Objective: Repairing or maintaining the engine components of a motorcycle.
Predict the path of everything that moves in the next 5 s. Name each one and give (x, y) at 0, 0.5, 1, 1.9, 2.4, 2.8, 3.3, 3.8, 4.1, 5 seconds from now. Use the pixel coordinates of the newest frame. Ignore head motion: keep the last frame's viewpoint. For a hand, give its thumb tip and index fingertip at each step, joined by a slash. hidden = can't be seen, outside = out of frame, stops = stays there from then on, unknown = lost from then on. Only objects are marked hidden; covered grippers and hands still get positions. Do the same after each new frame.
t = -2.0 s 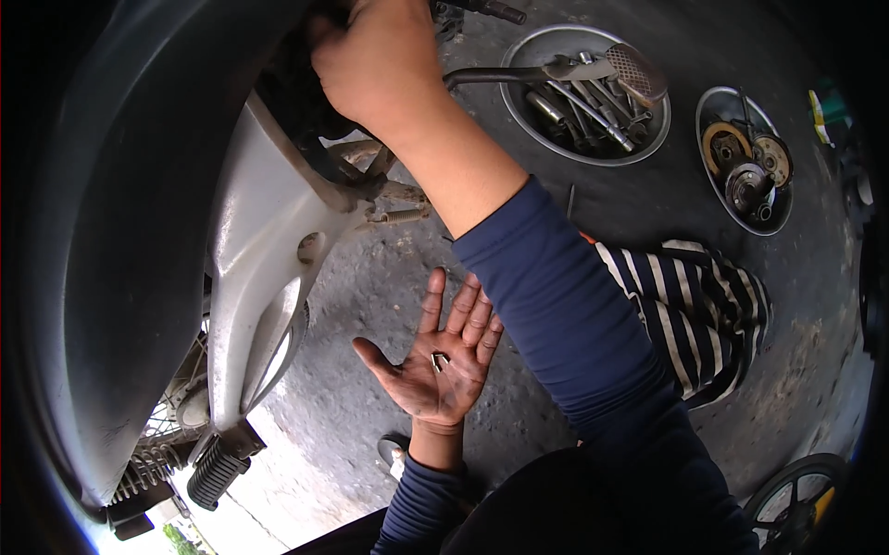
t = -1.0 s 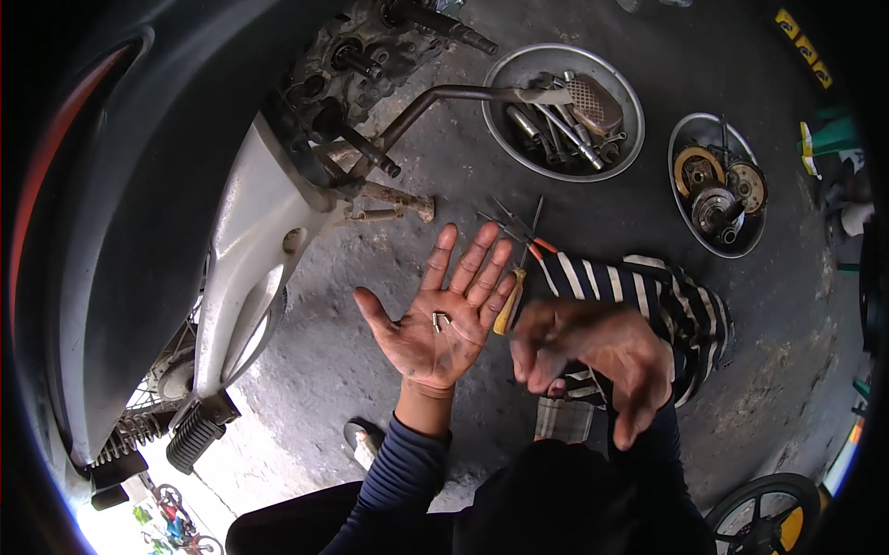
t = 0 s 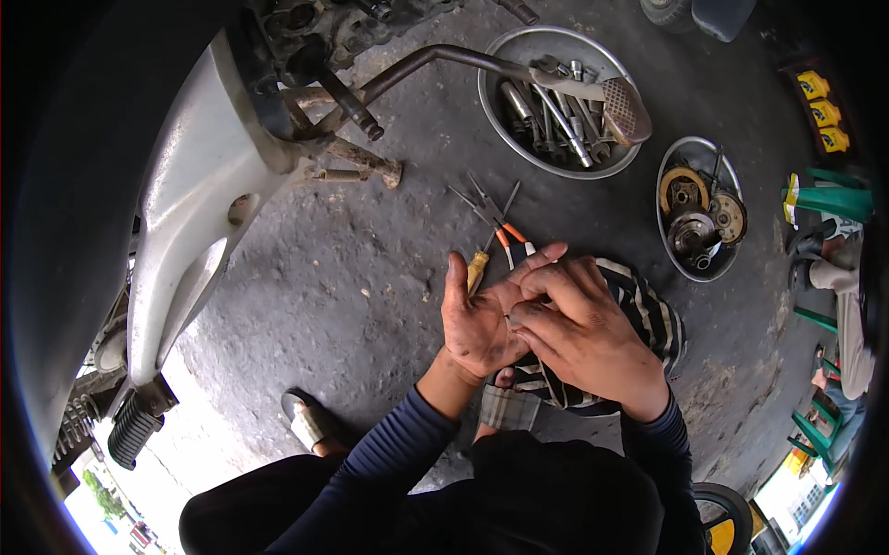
navy and white striped cloth: (642, 316) (642, 316) (642, 316) (642, 316) (642, 316) (642, 316) (651, 360) (714, 386) (674, 307) (674, 307)
small metal pins: (508, 321) (489, 313) (418, 300) (399, 323) hidden hidden hidden hidden hidden hidden
left hand: (448, 246)/(572, 245) (417, 255)/(534, 240) (345, 255)/(449, 225) (344, 274)/(438, 273) (366, 272)/(408, 306) (445, 269)/(422, 312) (423, 291)/(406, 331) (501, 331)/(480, 352) (529, 383)/(528, 375) (559, 391)/(555, 388)
right hand: (540, 341)/(534, 321) (584, 439)/(561, 436) (585, 446)/(573, 437) (600, 475)/(592, 471) (595, 503)/(587, 498) (631, 430)/(623, 420) (645, 383)/(656, 373) (734, 391)/(741, 391) (553, 399)/(556, 403) (638, 373)/(626, 364)

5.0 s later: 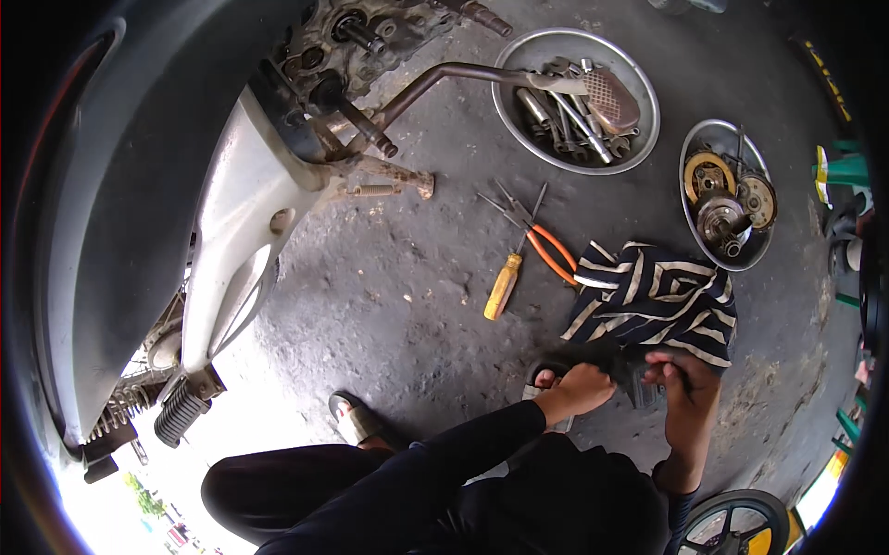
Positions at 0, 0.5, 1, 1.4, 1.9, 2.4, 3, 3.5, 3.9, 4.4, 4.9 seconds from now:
left hand: (601, 392)/(598, 388) (516, 380)/(510, 385) (394, 335)/(419, 339) (385, 175)/(411, 168) (345, 63)/(321, 26) (388, 87)/(357, 59) (378, 87)/(356, 74) (376, 90)/(361, 85) (378, 91)/(358, 59) (382, 89)/(359, 63) (376, 92)/(361, 87)
right hand: (669, 366)/(657, 357) (388, 127)/(394, 122) (328, 36)/(362, 42) (396, 5)/(388, 2) (398, 1)/outside (329, 15)/(322, 7) (308, 25)/(314, 20) (311, 21)/(313, 22) (327, 14)/(332, 5) (330, 19)/(333, 14) (310, 10)/(310, 5)

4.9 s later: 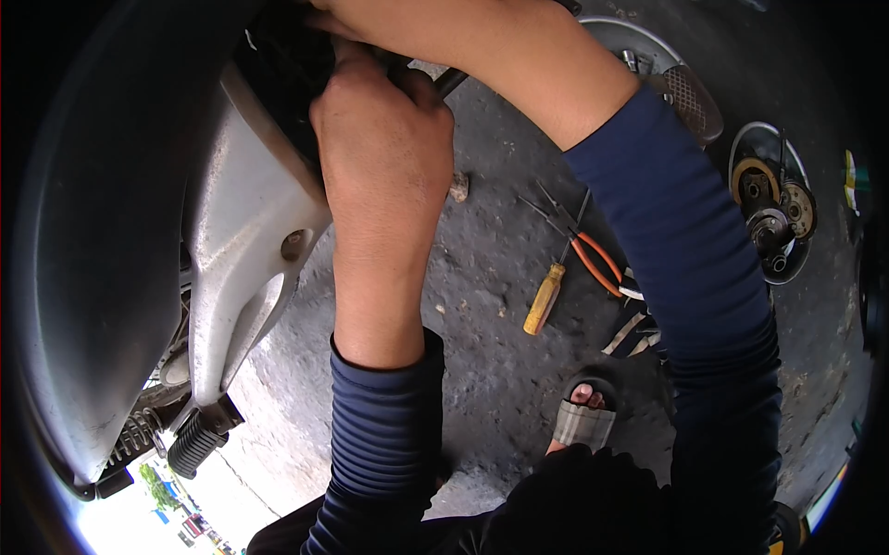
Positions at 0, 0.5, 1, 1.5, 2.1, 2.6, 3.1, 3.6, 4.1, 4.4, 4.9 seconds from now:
small metal pins: hidden hidden hidden hidden hidden hidden hidden hidden (503, 292) (547, 297) hidden
left hand: (397, 78)/(377, 73) (396, 80)/(372, 61) (417, 70)/(388, 48) (418, 70)/(394, 51) (423, 71)/(398, 55) (422, 72)/(401, 58) (403, 75)/(378, 46) (386, 70)/(341, 23) (412, 255)/(514, 192) (429, 256)/(574, 200) (500, 256)/(613, 259)
right hand: outside outside outside outside outside outside outside (407, 8)/(423, 2) (588, 369)/(606, 335) (572, 364)/(566, 347) (566, 381)/(560, 364)

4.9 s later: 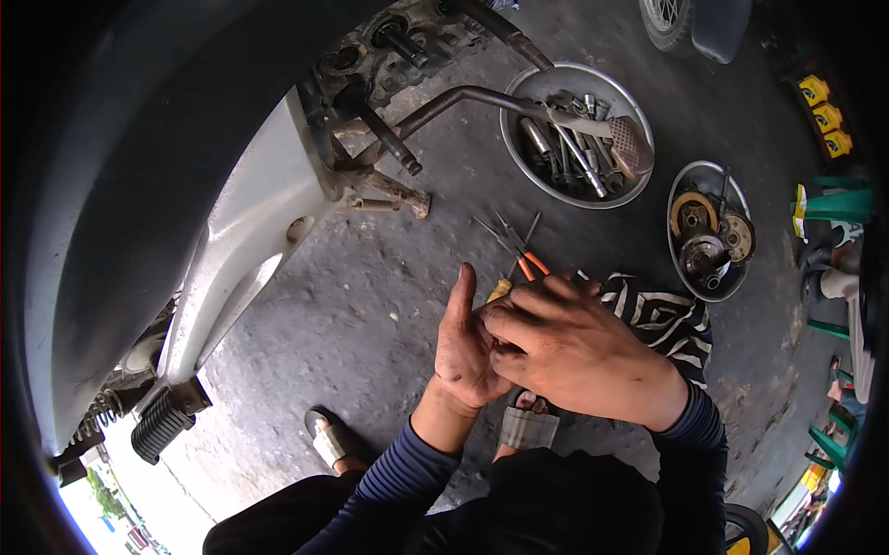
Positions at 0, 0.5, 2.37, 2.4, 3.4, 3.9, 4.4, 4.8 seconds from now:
left hand: (469, 262)/(565, 270) (467, 191)/(492, 219) (420, 72)/(375, 25) (421, 73)/(377, 25) (388, 89)/(369, 56) (387, 93)/(375, 74) (385, 92)/(370, 63) (417, 98)/(383, 62)
right hand: (522, 372)/(517, 357) (611, 454)/(604, 440) (408, 14)/(403, 9) (406, 11)/(399, 5) (362, 14)/(363, 14) (357, 11)/(364, 10) outside (382, 0)/outside

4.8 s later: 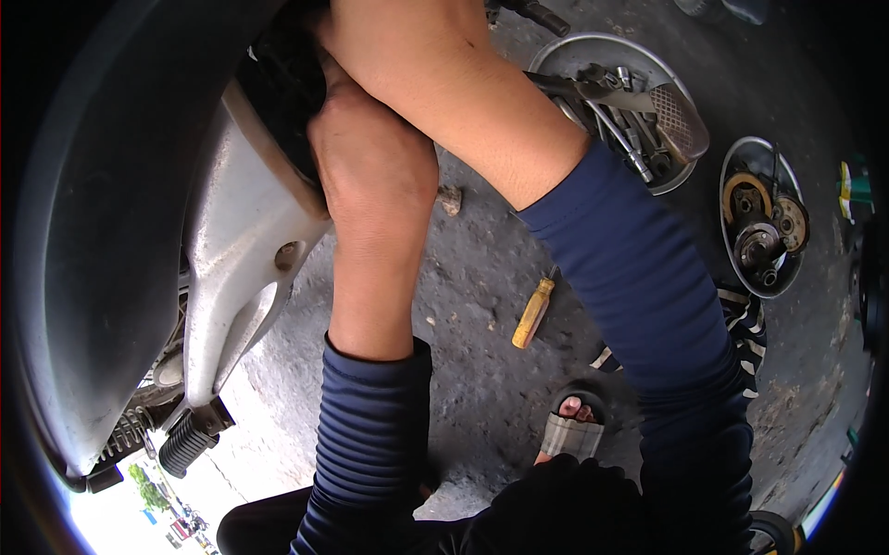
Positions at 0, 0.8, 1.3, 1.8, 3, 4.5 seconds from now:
left hand: (422, 86)/(378, 52) (436, 187)/(528, 128) (456, 239)/(593, 175) (515, 242)/(577, 222) (629, 365)/(627, 368) (630, 448)/(643, 437)
right hand: outside (606, 289)/(621, 262) (574, 292)/(577, 263) (588, 299)/(594, 282) (503, 404)/(475, 410) (655, 468)/(648, 461)

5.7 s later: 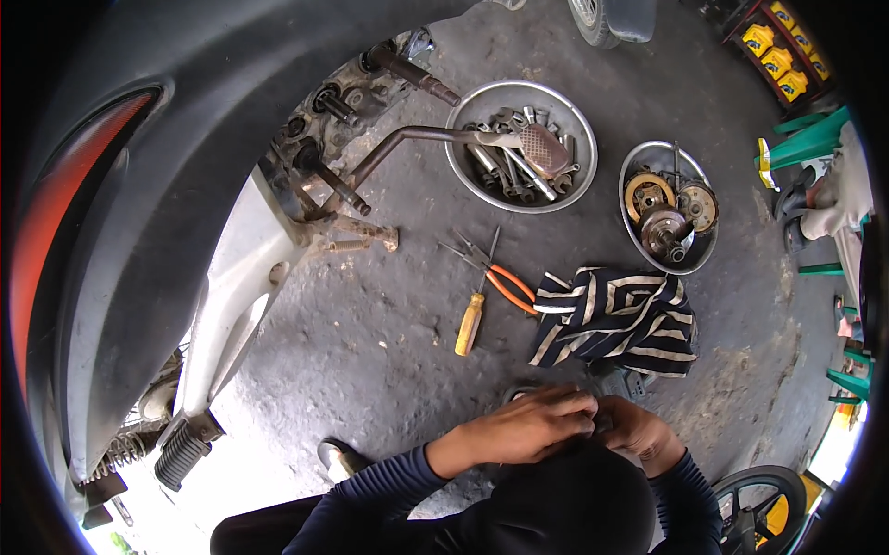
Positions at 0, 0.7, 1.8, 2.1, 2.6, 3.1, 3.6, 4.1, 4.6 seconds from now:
small metal pins: hidden hidden (370, 189) (369, 253) (362, 266) (375, 269) (392, 212) (365, 120) hidden
left hand: (572, 443)/(589, 427) (492, 294)/(492, 283) (368, 195)/(362, 195) (360, 262)/(355, 254) (359, 273)/(352, 267) (372, 274)/(363, 269) (371, 217)/(385, 205) (349, 155)/(297, 118) (354, 145)/(301, 112)
right hand: (591, 450)/(574, 424) (583, 411)/(582, 401) (334, 86)/(336, 78) (320, 76)/(319, 68) (315, 82)/(316, 72) (328, 67)/(331, 65) (409, 217)/(399, 197) (375, 133)/(378, 123) (308, 87)/(310, 74)

